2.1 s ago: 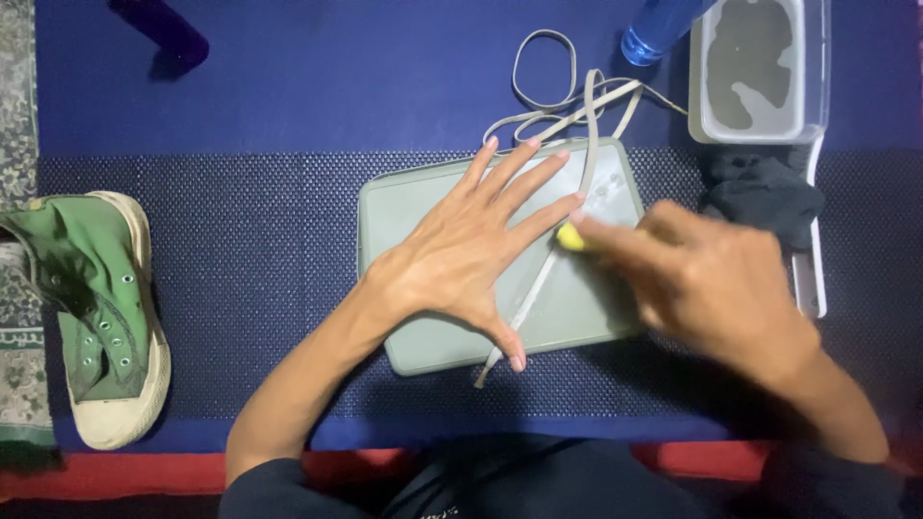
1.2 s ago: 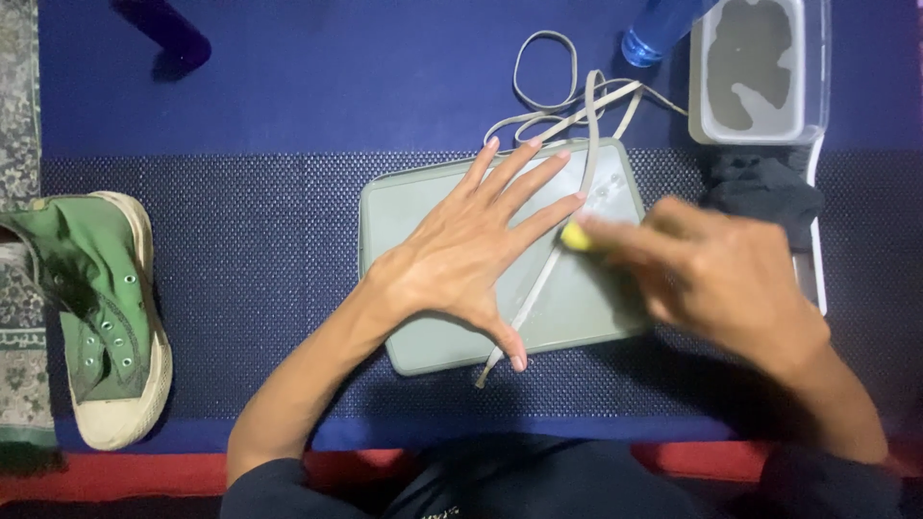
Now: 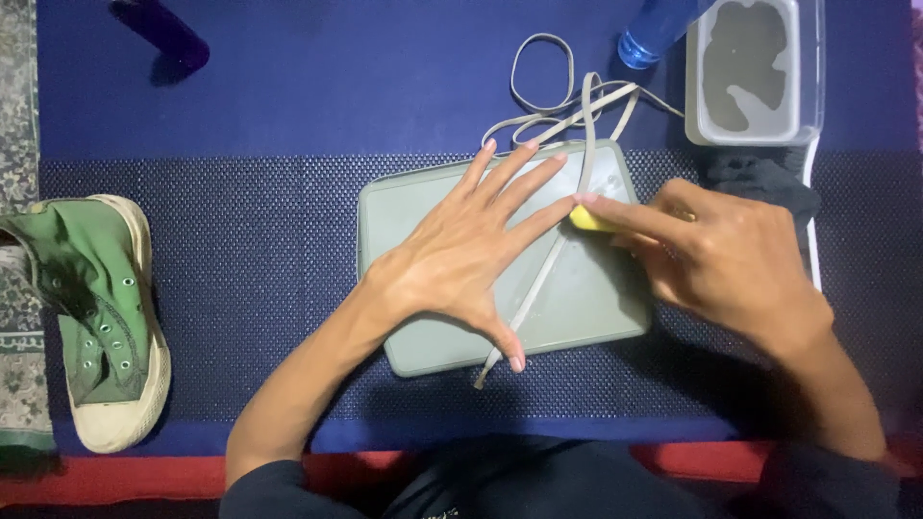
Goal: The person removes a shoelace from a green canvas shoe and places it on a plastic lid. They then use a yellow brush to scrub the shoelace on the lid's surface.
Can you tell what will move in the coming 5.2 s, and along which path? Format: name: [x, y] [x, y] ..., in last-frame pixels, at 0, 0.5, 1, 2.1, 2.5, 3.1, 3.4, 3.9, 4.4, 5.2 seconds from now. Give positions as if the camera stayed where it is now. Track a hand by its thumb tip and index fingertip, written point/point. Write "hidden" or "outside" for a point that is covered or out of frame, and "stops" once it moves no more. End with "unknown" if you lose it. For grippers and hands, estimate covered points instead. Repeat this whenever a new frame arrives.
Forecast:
yellow brush: [591, 221] [588, 226] [623, 252] [620, 262] [608, 268] [592, 223] [627, 241] [616, 261] [616, 251] [631, 232]
right hand: [633, 248]/[583, 218] [621, 256]/[578, 222] [619, 287]/[563, 254] [614, 292]/[563, 252] [620, 280]/[569, 244] [623, 255]/[582, 219] [626, 255]/[583, 221] [622, 274]/[574, 242] [625, 261]/[575, 231] [630, 266]/[571, 239]

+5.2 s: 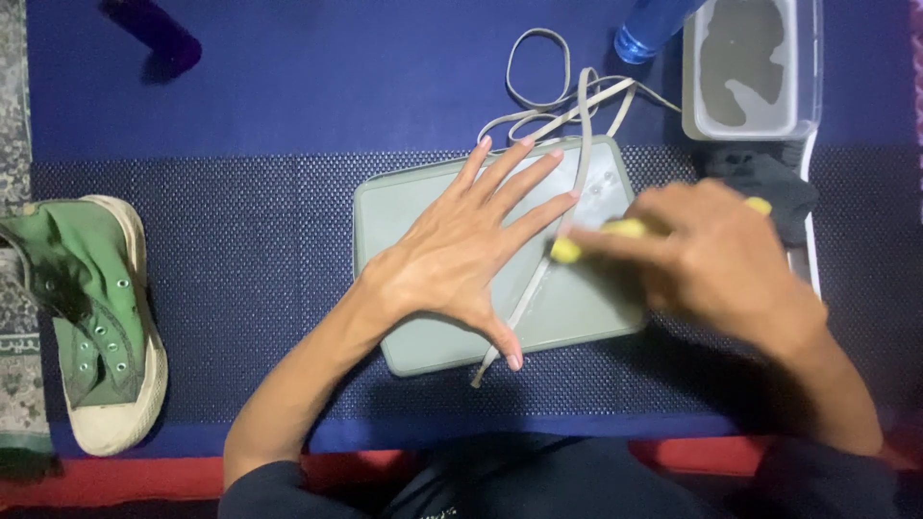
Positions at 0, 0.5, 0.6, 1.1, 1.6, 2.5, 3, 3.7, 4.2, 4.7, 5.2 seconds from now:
yellow brush: [627, 229] [614, 241] [594, 276] [582, 296] [589, 286] [579, 186] [574, 190] [604, 187] [788, 113] [577, 190] [593, 203]
white shoelace: [586, 130] [586, 130] [586, 127] [590, 129] [590, 126] [588, 120] [594, 119] [587, 122] [562, 130] [557, 127] [590, 127]
left hand: [518, 375]/[577, 193] [517, 378]/[575, 194] [517, 376]/[574, 193] [517, 377]/[577, 194] [516, 376]/[576, 191] [502, 313]/[489, 322] [477, 319]/[492, 342] [501, 321]/[508, 336] [511, 267]/[502, 227] [473, 306]/[496, 318] [535, 330]/[525, 337]
right hand: [627, 264]/[568, 237] [584, 287]/[550, 260] [596, 289]/[547, 267] [598, 308]/[538, 283] [609, 300]/[543, 269] [607, 189]/[577, 180] [623, 180]/[615, 185] [630, 187]/[607, 161] [755, 144]/[759, 95] [581, 189]/[548, 185] [635, 197]/[589, 197]

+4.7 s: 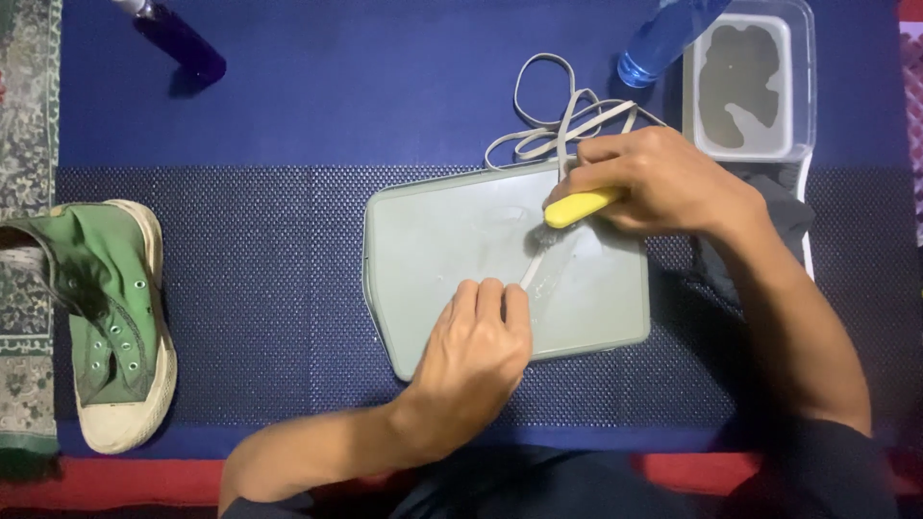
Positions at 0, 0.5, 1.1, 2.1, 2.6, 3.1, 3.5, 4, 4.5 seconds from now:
yellow brush: [581, 205] [596, 217] [714, 134] [629, 235] [589, 273] [596, 268] [576, 313] [577, 299] [584, 279]
white shoelace: [562, 146] [594, 146] [587, 143] [561, 147] stops
left hand: [481, 313]/[503, 324] [541, 337]/[531, 344] [539, 333]/[549, 281] [537, 337]/[570, 202] [529, 354]/[571, 209] [522, 368]/[566, 207] [520, 371]/[565, 201] [516, 380]/[566, 208] [531, 340]/[567, 214]
right hand: [585, 204]/[553, 199] [636, 212]/[593, 211] [723, 159]/[706, 105] [663, 249]/[631, 213] [615, 300]/[549, 287] [613, 307]/[554, 289] [599, 313]/[542, 302] [606, 304]/[542, 294] [596, 296]/[543, 281]

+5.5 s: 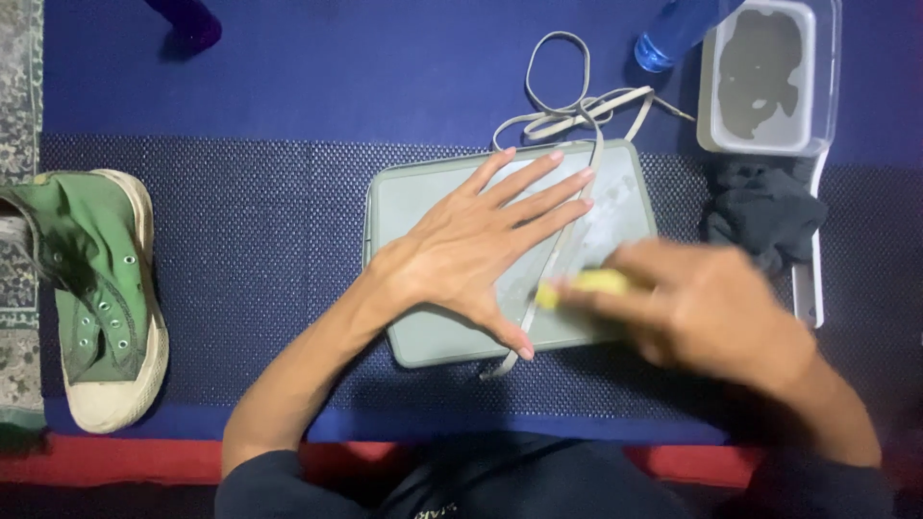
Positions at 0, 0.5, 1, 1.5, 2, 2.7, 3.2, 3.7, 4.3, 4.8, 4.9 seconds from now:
yellow brush: [598, 283] [622, 238] [625, 231] [621, 239] [617, 252] [619, 236] [613, 247] [593, 284] [608, 275] [614, 264] [612, 262]
left hand: [529, 363]/[588, 207] [530, 369]/[591, 202] [528, 371]/[590, 204] [526, 375]/[589, 199] [523, 373]/[589, 200] [539, 344]/[588, 203] [544, 336]/[590, 200] [531, 363]/[587, 203] stops
right hand: [608, 309]/[559, 285] [610, 281]/[571, 259] [627, 270]/[575, 249] [635, 263]/[576, 246] [632, 270]/[578, 247] [625, 262]/[577, 240] [628, 257]/[571, 241] [607, 291]/[557, 277] [625, 299]/[566, 280] [628, 295]/[571, 268] [630, 279]/[575, 254]

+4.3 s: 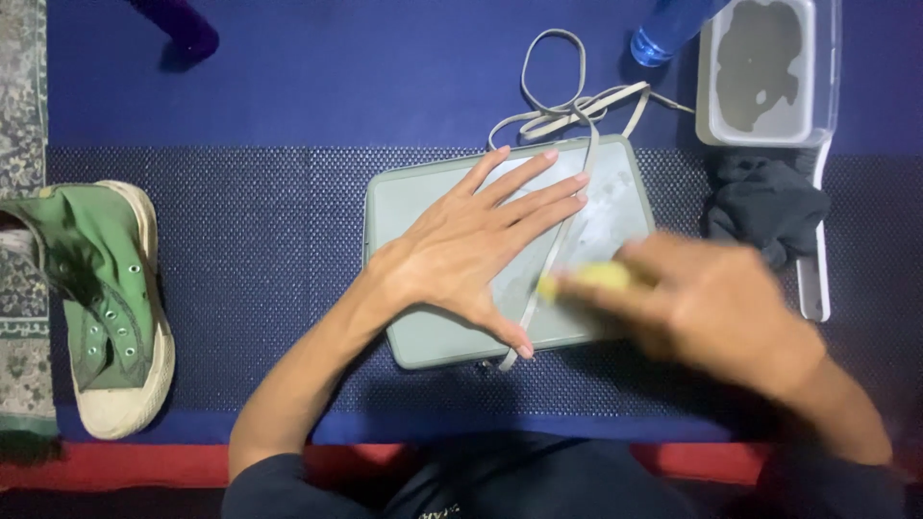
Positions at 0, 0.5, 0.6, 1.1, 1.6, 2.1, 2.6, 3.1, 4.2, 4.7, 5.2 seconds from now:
yellow brush: [603, 275] [608, 264] [607, 262] [602, 266] [597, 283] [597, 283] [593, 296] [580, 316] [585, 291] stops
left hand: [531, 364]/[585, 199] [529, 366]/[581, 205] [529, 365]/[582, 204] [530, 366]/[583, 201] [528, 368]/[582, 206] [528, 367]/[584, 202] [528, 369]/[584, 201] [517, 378]/[583, 198] stops
right hand: [621, 299]/[560, 282] [624, 295]/[564, 270] [626, 279]/[569, 255] [617, 281]/[570, 255] [624, 283]/[566, 265] [617, 280]/[564, 264] [625, 287]/[562, 272] [612, 315]/[547, 301] [606, 302]/[550, 280] [611, 292]/[561, 267] [607, 291]/[561, 267]

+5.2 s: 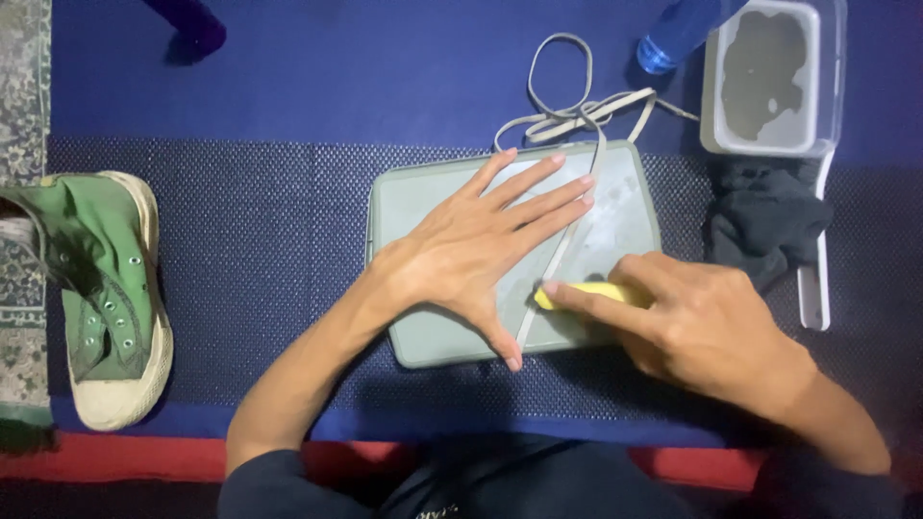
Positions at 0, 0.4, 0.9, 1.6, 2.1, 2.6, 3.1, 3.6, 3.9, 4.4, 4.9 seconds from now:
yellow brush: [596, 293] [623, 241] [617, 252] [626, 243] [617, 258] [602, 282] [585, 319] [578, 335] [598, 285] [626, 243] [631, 234]
right hand: [611, 293]/[566, 268] [632, 266]/[579, 240] [629, 260]/[581, 238] [635, 262]/[586, 235] [630, 264]/[584, 243] [628, 282]/[573, 261] [620, 315]/[552, 301] [595, 340]/[536, 328] [616, 321]/[547, 302] [623, 282]/[573, 255] [624, 265]/[582, 235]

